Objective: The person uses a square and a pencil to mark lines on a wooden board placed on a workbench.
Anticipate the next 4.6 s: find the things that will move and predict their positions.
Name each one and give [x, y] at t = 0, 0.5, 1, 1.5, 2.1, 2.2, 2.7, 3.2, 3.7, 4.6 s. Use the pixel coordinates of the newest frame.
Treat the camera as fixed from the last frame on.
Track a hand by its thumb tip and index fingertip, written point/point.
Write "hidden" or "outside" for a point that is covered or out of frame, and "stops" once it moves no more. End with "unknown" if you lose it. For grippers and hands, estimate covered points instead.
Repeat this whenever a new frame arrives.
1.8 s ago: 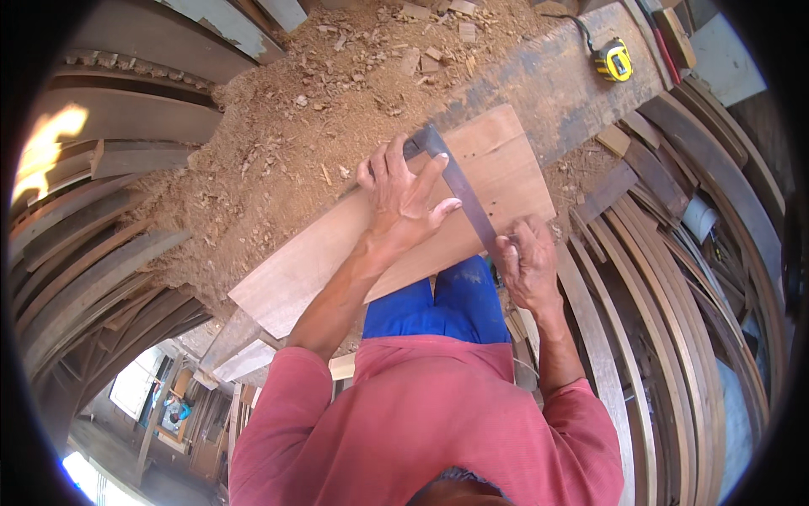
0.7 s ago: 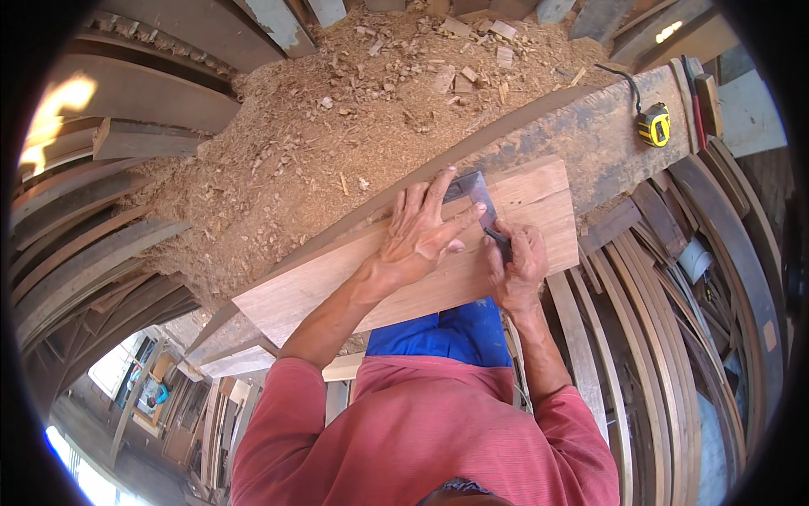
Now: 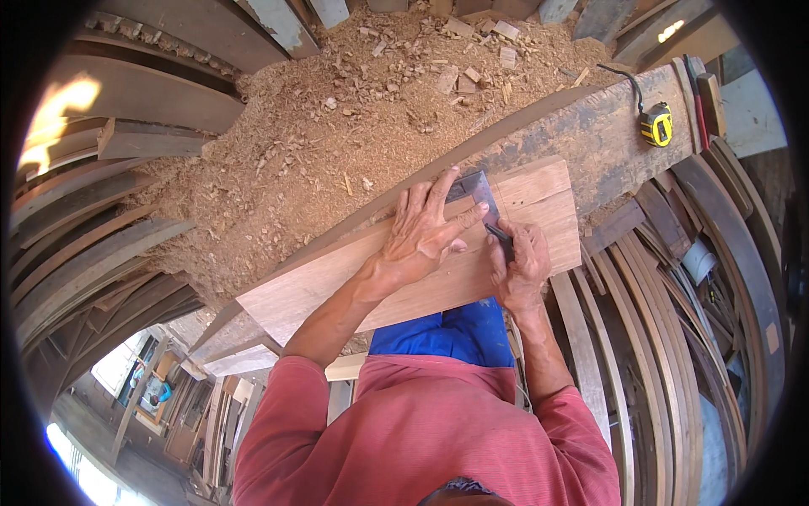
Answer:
wide light wooden board: [417, 253] [417, 253] [417, 253] [417, 253] [419, 248] [421, 255] [429, 289] [407, 281] [429, 317] [427, 313]
metal try square: [490, 219] [495, 225] [495, 229] [515, 271] [482, 287] [481, 290] [527, 303] [670, 317] [436, 201] [463, 199]
black pencil: [502, 238] [555, 249] [532, 259] [499, 278] [513, 279] [516, 279] [529, 323] [617, 390] [497, 292] [514, 291]
left hand: [459, 246]/[493, 211] [459, 246]/[491, 210] [456, 244]/[486, 209] [466, 288]/[475, 271] [377, 257]/[340, 213] [381, 266]/[344, 222] [419, 336]/[419, 274] [389, 301]/[384, 264] [456, 315]/[490, 272] [464, 302]/[500, 272]
right hand: [500, 238]/[503, 221] [531, 238]/[530, 223] [526, 253]/[523, 240] [483, 288]/[475, 278] [508, 264]/[498, 255] [508, 262]/[498, 253] [506, 313]/[493, 316] [632, 373]/[640, 349] [472, 289]/[470, 282] [481, 281]/[482, 284]

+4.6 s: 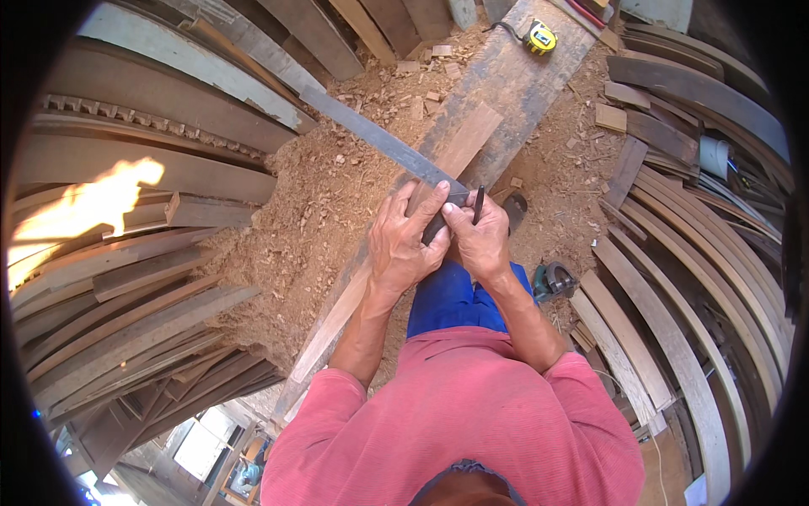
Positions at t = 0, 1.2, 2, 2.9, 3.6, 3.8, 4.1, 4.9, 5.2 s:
wide light wooden board: [398, 228] [393, 228] [403, 227] [404, 232] [406, 233] [403, 233] [405, 230] [413, 244] [405, 243]
metal try square: [398, 151] [405, 154] [402, 156] [400, 157] [400, 151] [400, 153] [399, 152] [616, 132] [616, 132]
black pencil: [478, 206] [510, 200] [528, 172] [509, 194] [494, 183] [511, 205] [471, 196] [618, 206] [614, 203]
left hand: [443, 230]/[445, 185] [456, 242]/[461, 194] [446, 238]/[452, 189] [442, 233]/[445, 187] [446, 232]/[451, 186] [445, 231]/[448, 186] [442, 230]/[444, 185] [425, 276]/[419, 226] [419, 267]/[406, 229]
right hand: [445, 206]/[448, 209] [506, 204]/[499, 187] [522, 171]/[515, 151] [492, 195]/[489, 173] [478, 180]/[471, 169] [478, 196]/[476, 188] [454, 200]/[454, 205] [625, 184]/[603, 182] [621, 179]/[602, 174]

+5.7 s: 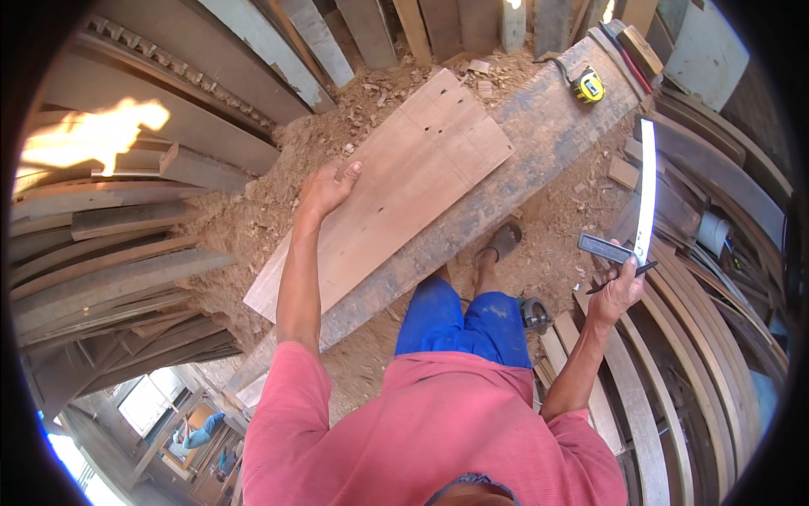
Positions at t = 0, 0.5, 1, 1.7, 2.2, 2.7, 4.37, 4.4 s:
wide light wooden board: [383, 192] [412, 222] stops
metal try square: [646, 215] [542, 238] [441, 194] [459, 177] [463, 177] stops
black pencil: [622, 278] [558, 277] [491, 213] [492, 214] [492, 214] [492, 213] [508, 225] [508, 225]
left hand: [361, 166]/[345, 168] [436, 224]/[409, 187] [395, 173]/[390, 150] [439, 200]/[446, 166] stops
right hand: [633, 257]/[621, 247] [541, 267]/[547, 269] [484, 217]/[484, 209] [488, 220]/[488, 199] [492, 221]/[491, 201] [495, 221]/[490, 200] [497, 236]/[498, 217] [497, 235]/[498, 217]

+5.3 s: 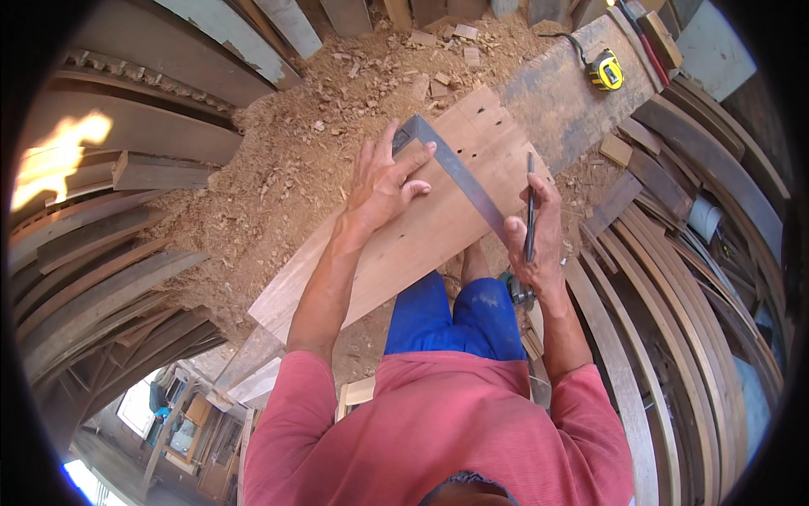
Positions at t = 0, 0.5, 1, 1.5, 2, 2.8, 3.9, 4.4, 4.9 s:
metal try square: [460, 173] [466, 178] [466, 179] [463, 178] [445, 172] [441, 184] [449, 167] [448, 165] [455, 167]
black pencil: [530, 209] [477, 144] [532, 228] [539, 233] [559, 244] [500, 231] [503, 223] [503, 221] [558, 206]
left hand: [423, 191]/[433, 151] [424, 187]/[435, 149] [422, 188]/[430, 149] [419, 187]/[429, 147] [380, 150]/[370, 113] [481, 268]/[480, 211] [477, 248]/[488, 203] stops
right hand: [509, 208]/[524, 179] [461, 143]/[458, 137] [521, 227]/[517, 218] [527, 231]/[525, 217] [538, 236]/[537, 230] [485, 239]/[481, 235] [486, 232]/[484, 227] [486, 230]/[483, 225] [536, 197]/[531, 184]

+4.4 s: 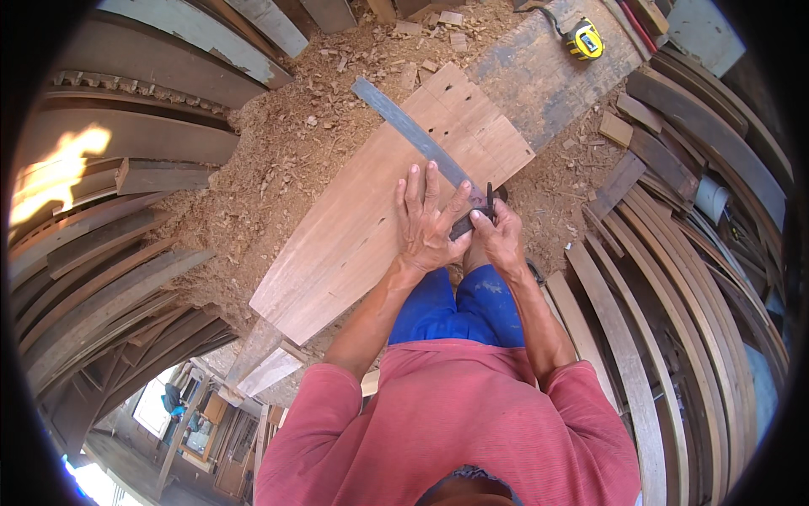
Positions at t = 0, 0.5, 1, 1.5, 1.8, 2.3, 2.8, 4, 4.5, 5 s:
wide light wooden board: [388, 205] [388, 205] [388, 205] [388, 205] [388, 205] [388, 205] [388, 205] [362, 226] [386, 241] [387, 230]
metal try square: [430, 149] [436, 150] [434, 144] [433, 150] [431, 150] [432, 147] [512, 132] [447, 142] [394, 145] [396, 139]
black pencil: [490, 202] [538, 181] [451, 124] [522, 214] [512, 202] [494, 219] [544, 218] [534, 245] [479, 224] [486, 223]
left hand: [466, 231]/[471, 183] [469, 230]/[470, 183] [470, 229]/[471, 185] [468, 231]/[470, 185] [466, 230]/[469, 183] [469, 228]/[469, 183] [471, 232]/[457, 178] [349, 275]/[327, 253] [439, 252]/[452, 192] [435, 244]/[456, 197]
right hand: [473, 213]/[470, 208] [513, 172]/[509, 160] [439, 125]/[434, 116] [518, 213]/[513, 206] [508, 204]/[502, 194] [476, 220]/[471, 220] [536, 198]/[525, 196] [508, 223]/[499, 206] [445, 215]/[446, 216] [445, 214]/[450, 213]

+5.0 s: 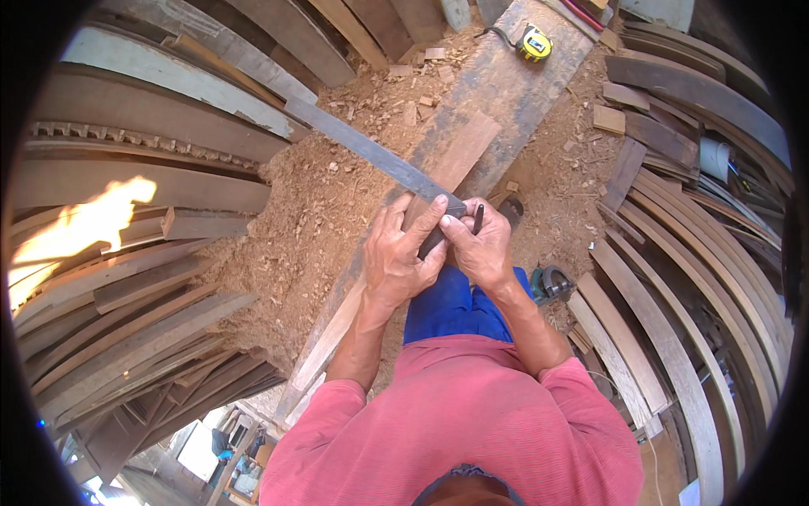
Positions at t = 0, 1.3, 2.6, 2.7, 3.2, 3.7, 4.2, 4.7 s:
wide light wooden board: [394, 234] [396, 250] [407, 224] stops
metal try square: [392, 164] [399, 163] [463, 170] [447, 185] [438, 172] stops
black pencil: [478, 219] [490, 215] [521, 200] [504, 209] [495, 205] stops
left hand: [440, 245]/[444, 200] [425, 271]/[405, 197] [457, 265]/[427, 219] [472, 259]/[427, 211] [477, 228]/[467, 183] stops
right hand: [442, 217]/[447, 217] [465, 211]/[456, 215] [509, 201]/[506, 199] [493, 216]/[493, 212] [477, 207]/[477, 208] stops

